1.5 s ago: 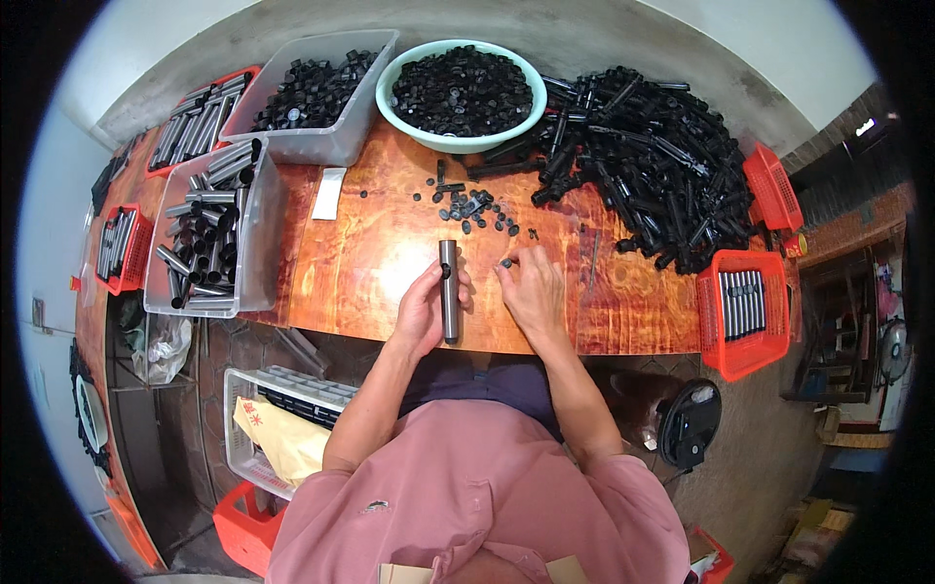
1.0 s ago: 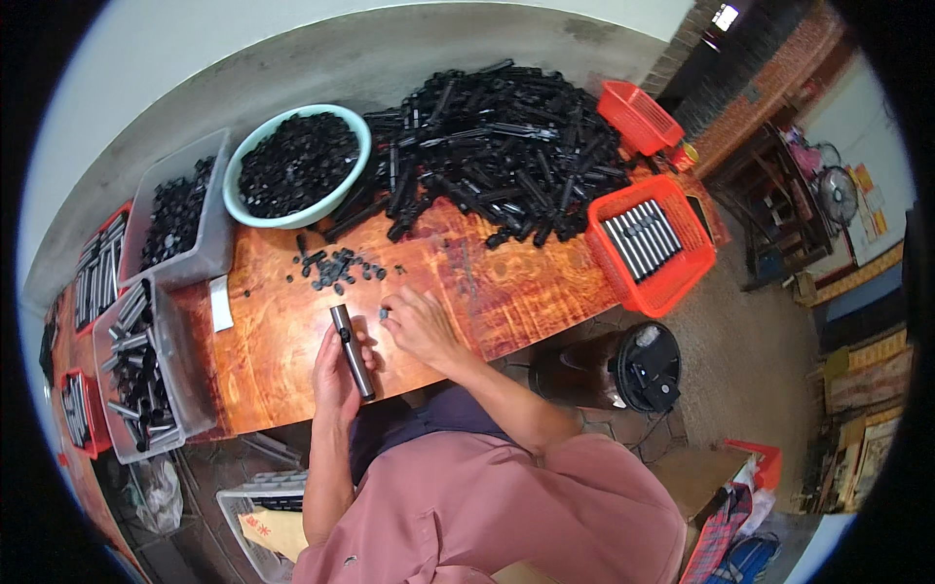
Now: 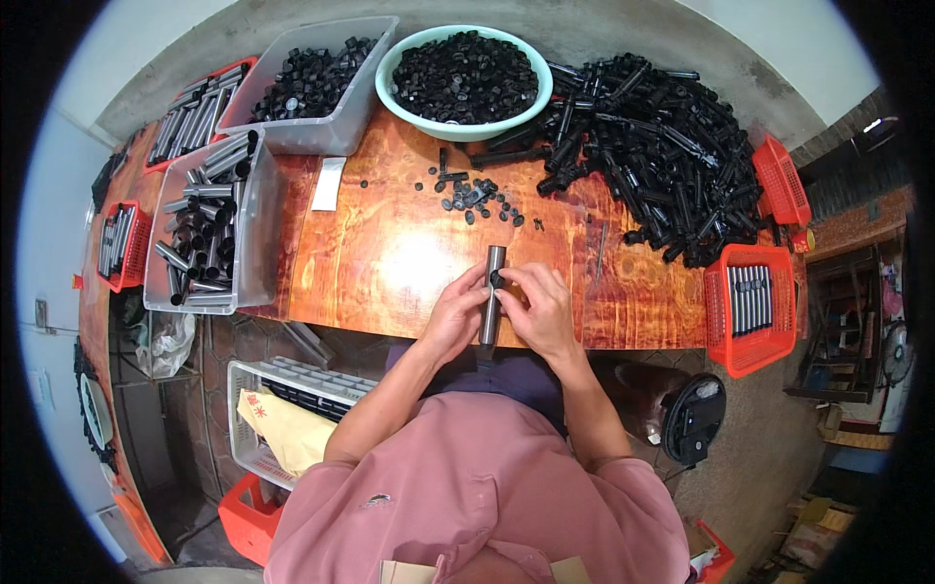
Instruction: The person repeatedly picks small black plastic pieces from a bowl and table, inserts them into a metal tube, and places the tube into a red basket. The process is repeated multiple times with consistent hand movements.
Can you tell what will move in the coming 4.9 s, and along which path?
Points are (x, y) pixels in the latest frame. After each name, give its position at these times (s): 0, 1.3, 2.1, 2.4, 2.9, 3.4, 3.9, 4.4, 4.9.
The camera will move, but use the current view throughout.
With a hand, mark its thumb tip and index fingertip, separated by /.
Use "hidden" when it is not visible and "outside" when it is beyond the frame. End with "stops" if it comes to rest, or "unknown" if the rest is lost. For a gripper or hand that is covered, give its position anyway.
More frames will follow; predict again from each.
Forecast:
metal tube with side hole: (492, 296) (481, 301) (486, 304) (488, 293) (473, 280) (475, 288) (467, 291) stops
left hand: (488, 287)/(496, 259) (478, 264)/(502, 270) (487, 272)/(505, 273) (497, 296)/(501, 266) (492, 293)/(499, 264) (493, 298)/(494, 275) (492, 303)/(493, 284) (492, 308)/(490, 290) (497, 301)/(488, 268)
right hand: (504, 291)/(508, 273) (517, 282)/(519, 270) (518, 280)/(518, 274) (539, 269)/(529, 259) (512, 281)/(507, 267) (514, 287)/(513, 273) (494, 238)/(501, 236) (495, 244)/(501, 243) (497, 233)/(503, 230)

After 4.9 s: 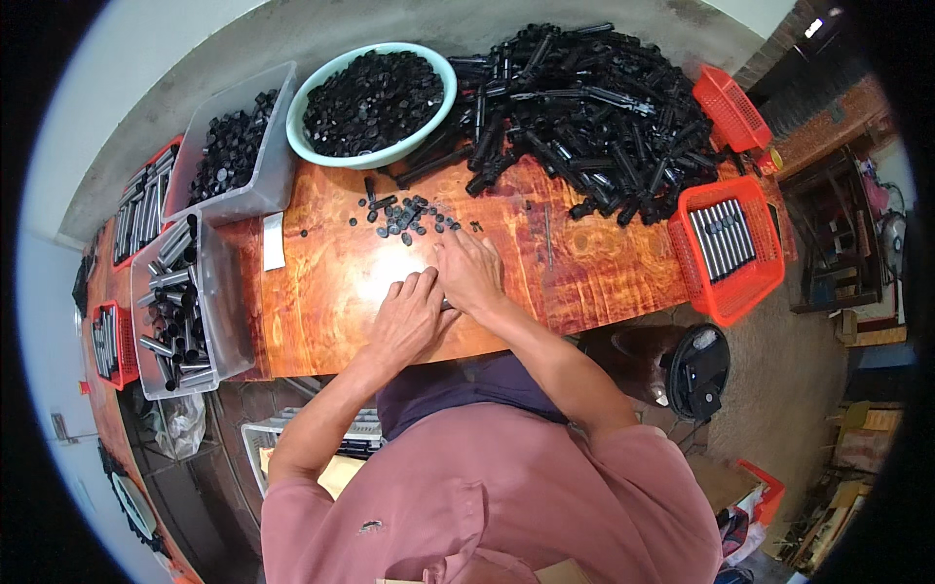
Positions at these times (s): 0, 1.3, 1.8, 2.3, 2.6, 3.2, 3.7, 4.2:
metal tube with side hole: (419, 311) (420, 305) (422, 300) (423, 295) (424, 292) (391, 288) (400, 291) (401, 289)
left hand: (457, 314)/(440, 284) (458, 306)/(449, 260) (463, 303)/(452, 248) (461, 308)/(452, 254) (455, 296)/(444, 267) (370, 260)/(393, 251) (380, 268)/(395, 254) (381, 267)/(394, 251)
right hand: (440, 247)/(446, 242) (444, 239)/(450, 229) (442, 245)/(448, 234) (447, 249)/(451, 235) (464, 229)/(465, 227) (437, 260)/(444, 248) (443, 258)/(444, 243) outside

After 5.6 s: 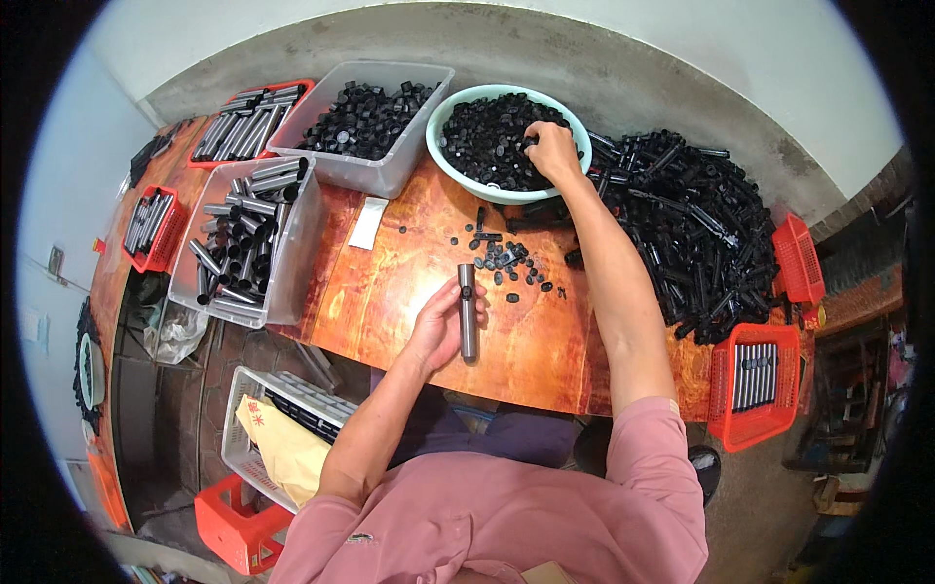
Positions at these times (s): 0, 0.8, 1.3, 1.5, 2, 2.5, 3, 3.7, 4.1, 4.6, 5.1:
metal tube with side hole: (467, 312) (464, 304) (467, 302) (464, 300) (464, 299) (467, 296) (467, 280) (465, 277) (459, 278) (462, 281) (466, 283)
small black plastic button: (529, 142) (502, 280) (510, 267) (521, 268) (543, 298) (538, 296) hidden hidden hidden hidden hidden
left hand: (457, 285)/(471, 279) (447, 273)/(469, 276) (449, 272)/(472, 274) (447, 270)/(470, 272) (449, 272)/(465, 270) (452, 267)/(473, 269) (449, 254)/(476, 258) stops
right hand: (534, 150)/(529, 136) (506, 282)/(497, 270) (514, 275)/(502, 252) (527, 275)/(520, 252) (540, 306)/(547, 293) (538, 303)/(545, 289) (540, 290)/(545, 280) (538, 283)/(542, 273) (538, 284)/(540, 272) (537, 288)/(542, 279) (540, 290)/(544, 282)

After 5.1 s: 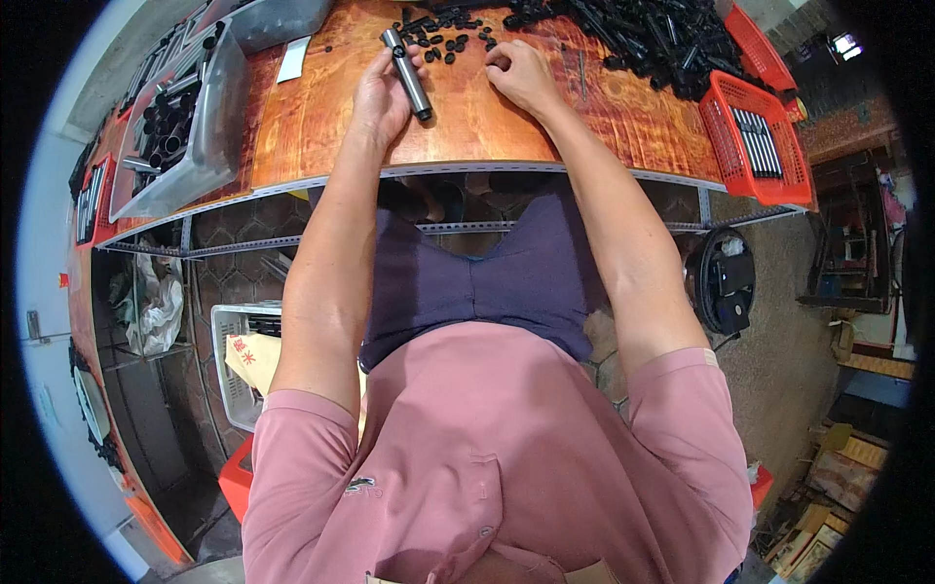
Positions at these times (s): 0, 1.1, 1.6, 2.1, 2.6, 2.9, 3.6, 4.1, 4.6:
metal tube with side hole: (406, 76) (412, 78) (410, 86) (434, 83) (459, 81) (460, 81) (462, 82) (453, 86) (450, 82)
small black plastic button: hidden hidden (488, 75) (484, 79) (480, 58) (460, 62) (464, 60) (460, 66) hidden
left hand: (384, 48)/(409, 48) (388, 49)/(415, 50) (389, 58)/(406, 59) (419, 53)/(437, 51) (445, 55)/(461, 46) unknown
right hand: (489, 67)/(492, 63) (494, 67)/(495, 62) (483, 83)/(493, 67) (486, 85)/(492, 74) (483, 67)/(482, 49) (461, 73)/(464, 51) (468, 70)/(471, 51) (465, 76)/(467, 49) (468, 66)/(472, 49)

